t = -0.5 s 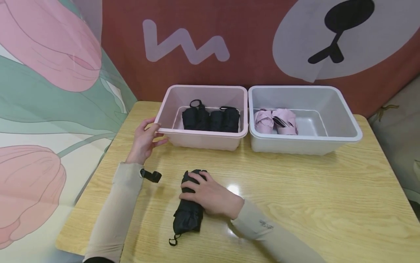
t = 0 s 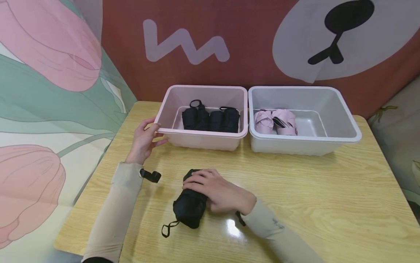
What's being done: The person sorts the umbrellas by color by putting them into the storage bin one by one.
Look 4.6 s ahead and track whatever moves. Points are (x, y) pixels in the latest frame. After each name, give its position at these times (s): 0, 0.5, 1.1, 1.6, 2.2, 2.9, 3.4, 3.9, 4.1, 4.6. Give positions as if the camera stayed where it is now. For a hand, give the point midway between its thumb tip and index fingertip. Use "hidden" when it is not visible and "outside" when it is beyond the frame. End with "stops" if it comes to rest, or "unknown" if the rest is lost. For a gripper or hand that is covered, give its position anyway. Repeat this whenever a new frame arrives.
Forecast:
black folded umbrella: (191, 201) (197, 190) (216, 159) (240, 132) (257, 109) (242, 100) (235, 102) (227, 104) (216, 115) (216, 115)
right hand: (198, 193) (199, 186) (216, 165) (246, 134) (265, 108) (246, 101) (241, 99) (239, 102) (239, 106) unknown

